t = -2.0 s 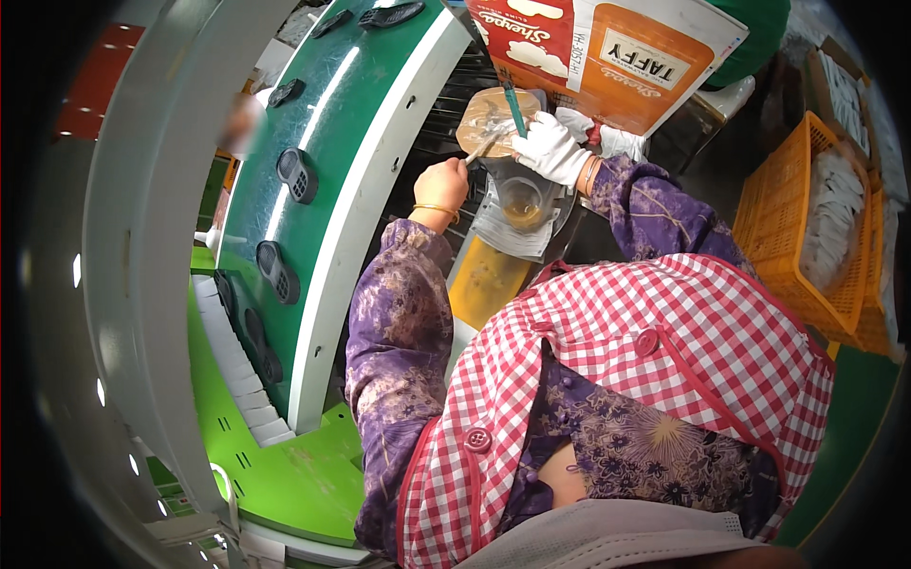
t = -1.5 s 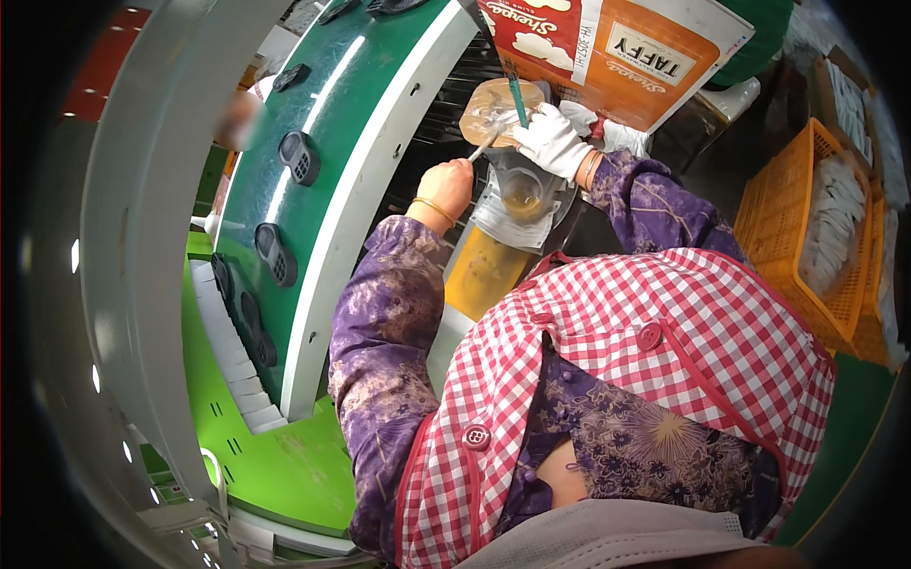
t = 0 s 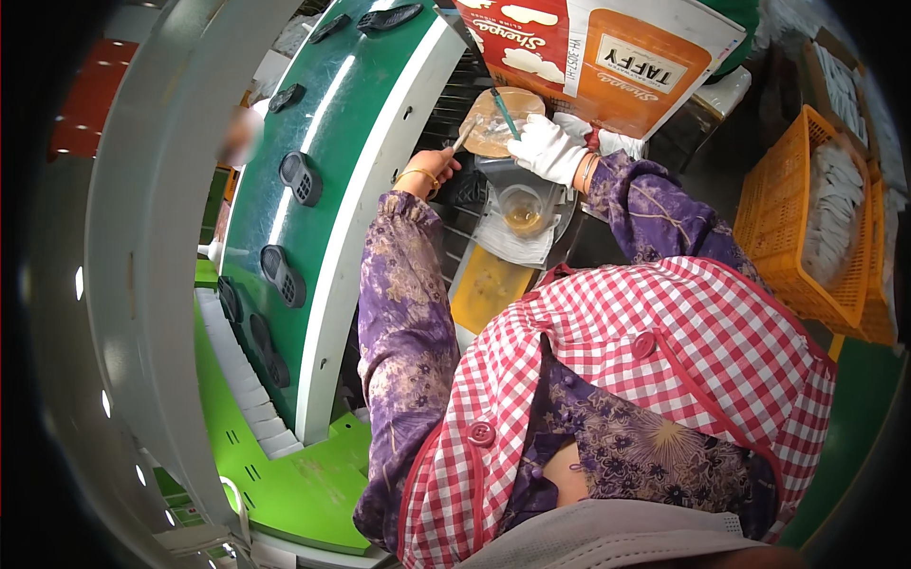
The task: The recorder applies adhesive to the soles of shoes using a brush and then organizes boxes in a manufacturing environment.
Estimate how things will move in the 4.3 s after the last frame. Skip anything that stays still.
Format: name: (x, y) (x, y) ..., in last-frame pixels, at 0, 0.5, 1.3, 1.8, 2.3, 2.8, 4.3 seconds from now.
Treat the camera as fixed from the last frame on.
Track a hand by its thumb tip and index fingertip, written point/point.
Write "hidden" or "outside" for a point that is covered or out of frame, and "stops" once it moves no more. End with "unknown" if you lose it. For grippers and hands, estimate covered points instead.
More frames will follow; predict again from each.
green glue brush: (505, 114) (502, 114) (501, 113) (504, 109) (517, 120) (554, 155) (500, 224)
thin white stick tool: (464, 137) (461, 134) (453, 148) (446, 195) (440, 181) (451, 132) (439, 409)
tan plastic-covered pad: (501, 122) (501, 122) (501, 122) (501, 122) (501, 122) (491, 118) (445, 388)
left hand: (450, 148)/(457, 167) (445, 149)/(441, 155) (454, 151)/(444, 159) (457, 215)/(462, 218) (465, 195)/(469, 194) (472, 140)/(474, 147) (451, 416)/(444, 414)
right hand: (520, 157)/(518, 149) (519, 157)/(517, 149) (517, 156)/(516, 146) (519, 150)/(517, 142) (532, 164)/(517, 150) (565, 200)/(548, 191) (535, 250)/(505, 254)

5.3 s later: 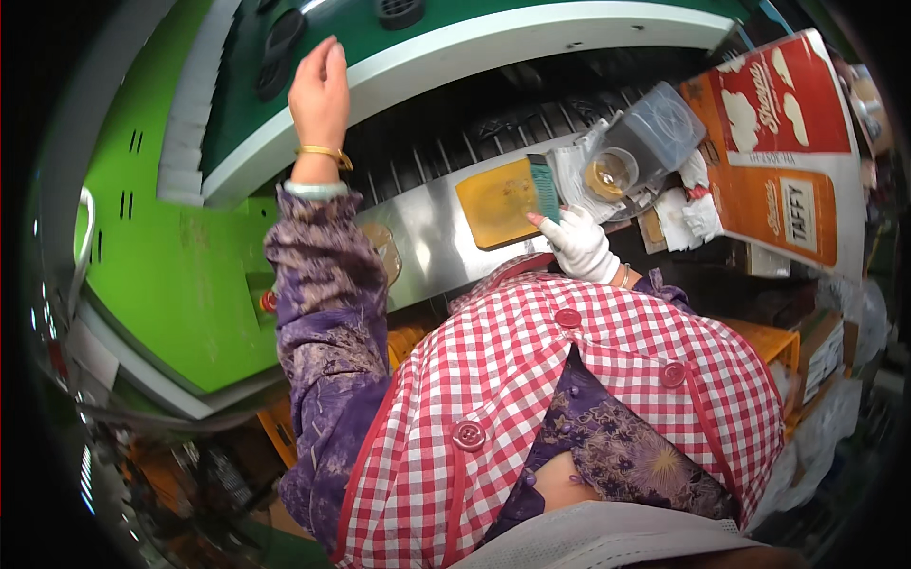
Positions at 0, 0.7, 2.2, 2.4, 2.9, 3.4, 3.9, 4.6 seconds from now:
green glue brush: (545, 191) (547, 196) (609, 235) (628, 204) (602, 179) stops
black shoe sole: hidden outside (462, 224) (478, 205) (476, 212) (482, 221) (488, 214) (502, 205)
left hand: (337, 53)/(333, 44) outside (423, 246)/(463, 230) (438, 222)/(484, 216) (436, 221)/(477, 217) (450, 229)/(481, 211) (456, 221)/(482, 206) (461, 210)/(490, 195)
right hand: (558, 236)/(534, 215) (541, 243)/(533, 224) (641, 234)/(631, 231) (648, 202)/(645, 195) (612, 173)/(617, 164) (617, 174)/(619, 166) (612, 181)/(616, 172) (609, 170)/(610, 163)

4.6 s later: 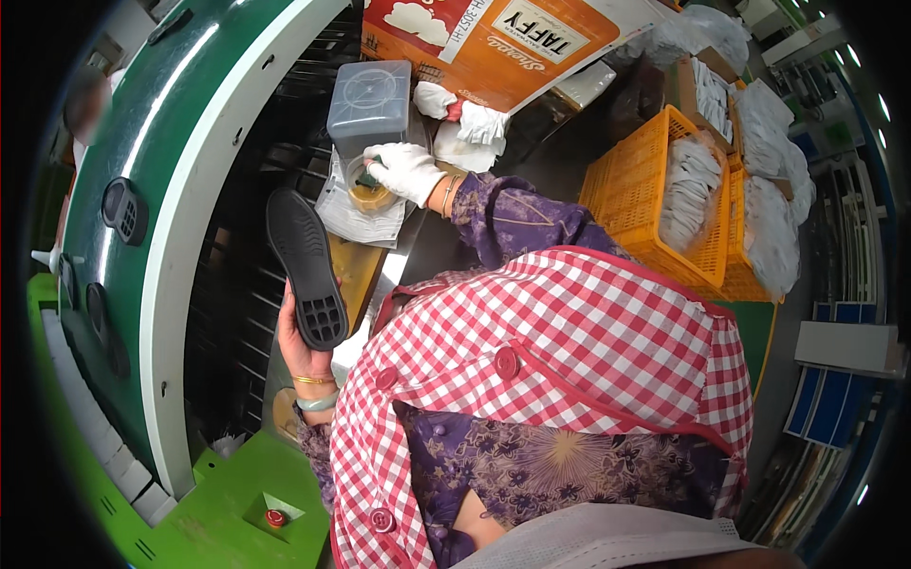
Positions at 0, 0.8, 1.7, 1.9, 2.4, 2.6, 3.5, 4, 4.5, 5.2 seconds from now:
green glue brush: (369, 178) (380, 167) (363, 181) (313, 221) (310, 229) (312, 242) (320, 276) (306, 290) (296, 307) (350, 258)
black shoe sole: (306, 267) (311, 269) (307, 272) (299, 260) (309, 255) (303, 247) (311, 246) (341, 280) (348, 285) (352, 287)
left hand: (289, 297)/(301, 267) (295, 295)/(298, 262) (275, 301)/(296, 265) (261, 303)/(292, 256) (260, 299)/(294, 246) (258, 292)/(290, 241) (256, 282)/(296, 236) (263, 272)/(330, 239) (271, 270)/(314, 239) (282, 268)/(338, 262)
right hand: (368, 163)/(369, 157) (382, 150)/(381, 143) (389, 149)/(383, 157) (333, 177)/(322, 185) (323, 193)/(315, 199) (325, 208)/(316, 213) (320, 240)/(317, 249) (281, 257)/(286, 260) (269, 284)/(275, 285) (336, 224)/(343, 232)

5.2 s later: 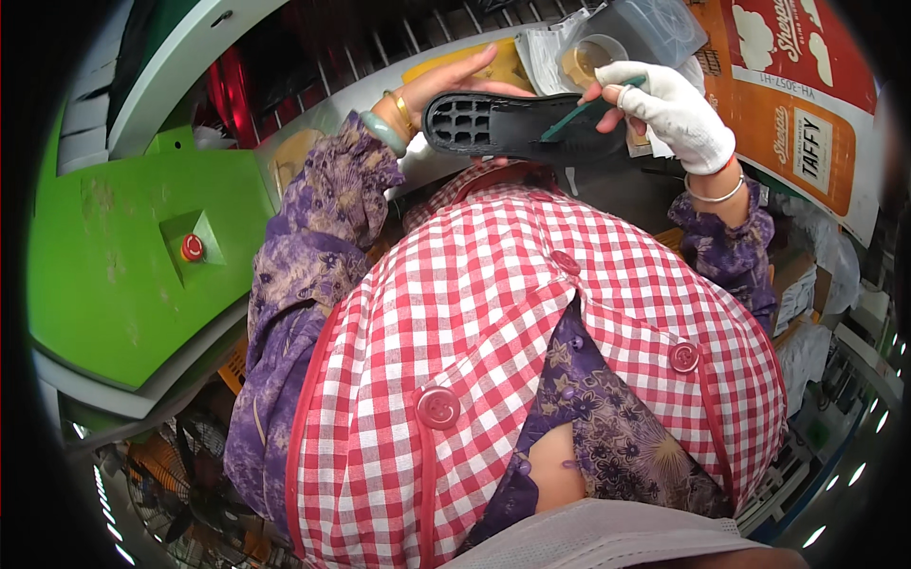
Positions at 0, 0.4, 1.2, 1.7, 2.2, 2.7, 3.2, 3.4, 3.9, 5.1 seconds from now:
green glue brush: (578, 115) (639, 77) (616, 80) (593, 44) (605, 38) (648, 5) (600, 55) (587, 68) (561, 99) (518, 101)
black shoe sole: (524, 127) (432, 93) (456, 119) (527, 42) (544, 45) (569, 55) (551, 44) (547, 40) (539, 52) (493, 113)
left hand: (490, 42)/(529, 94) (374, 99)/(415, 86) (403, 123)/(458, 124) (452, 40)/(536, 43) (482, 52)/(556, 57) (505, 80)/(576, 86) (481, 49)/(559, 62) (472, 38)/(556, 55) (459, 38)/(539, 55) (470, 60)/(515, 85)
right hand: (611, 83)/(595, 90) (668, 76)/(658, 70) (652, 78)/(639, 74) (667, 48)/(633, 32) (673, 52)/(645, 35) (707, 26)/(683, 9) (661, 59)/(640, 45) (645, 66)/(623, 53) (614, 85)/(591, 78) (548, 53)/(527, 67)

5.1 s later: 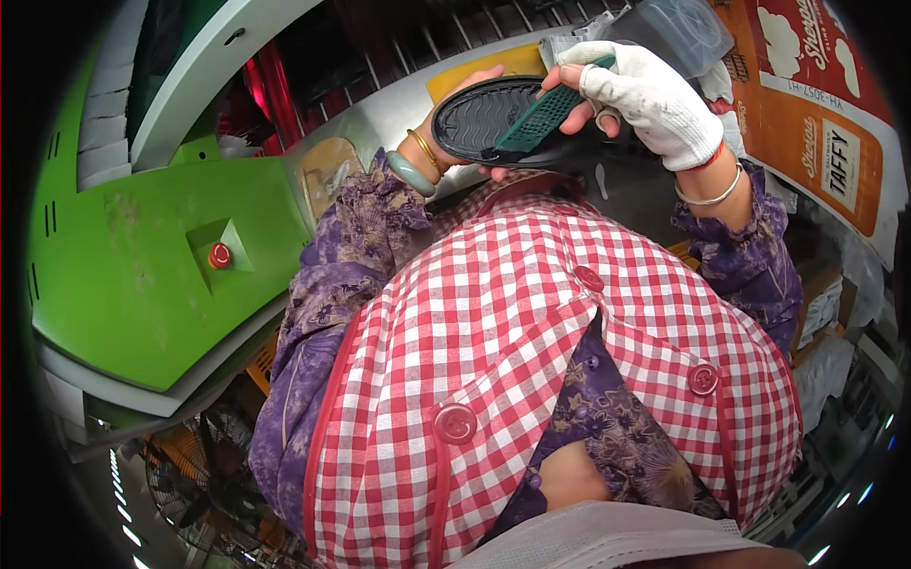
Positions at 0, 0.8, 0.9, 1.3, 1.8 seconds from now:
green glue brush: (542, 117) (635, 124) (648, 101) (554, 108) (645, 61)
black shoe sole: (518, 124) (543, 128) (540, 117) (550, 72) (546, 70)
left hand: (494, 70)/(540, 95) (479, 60)/(524, 94) (476, 59)/(524, 89) (481, 46)/(540, 59) (492, 44)/(550, 58)
right hand: (571, 68)/(551, 81) (664, 79)/(646, 89) (687, 65)/(662, 70) (583, 125)/(570, 103) (705, 70)/(683, 58)

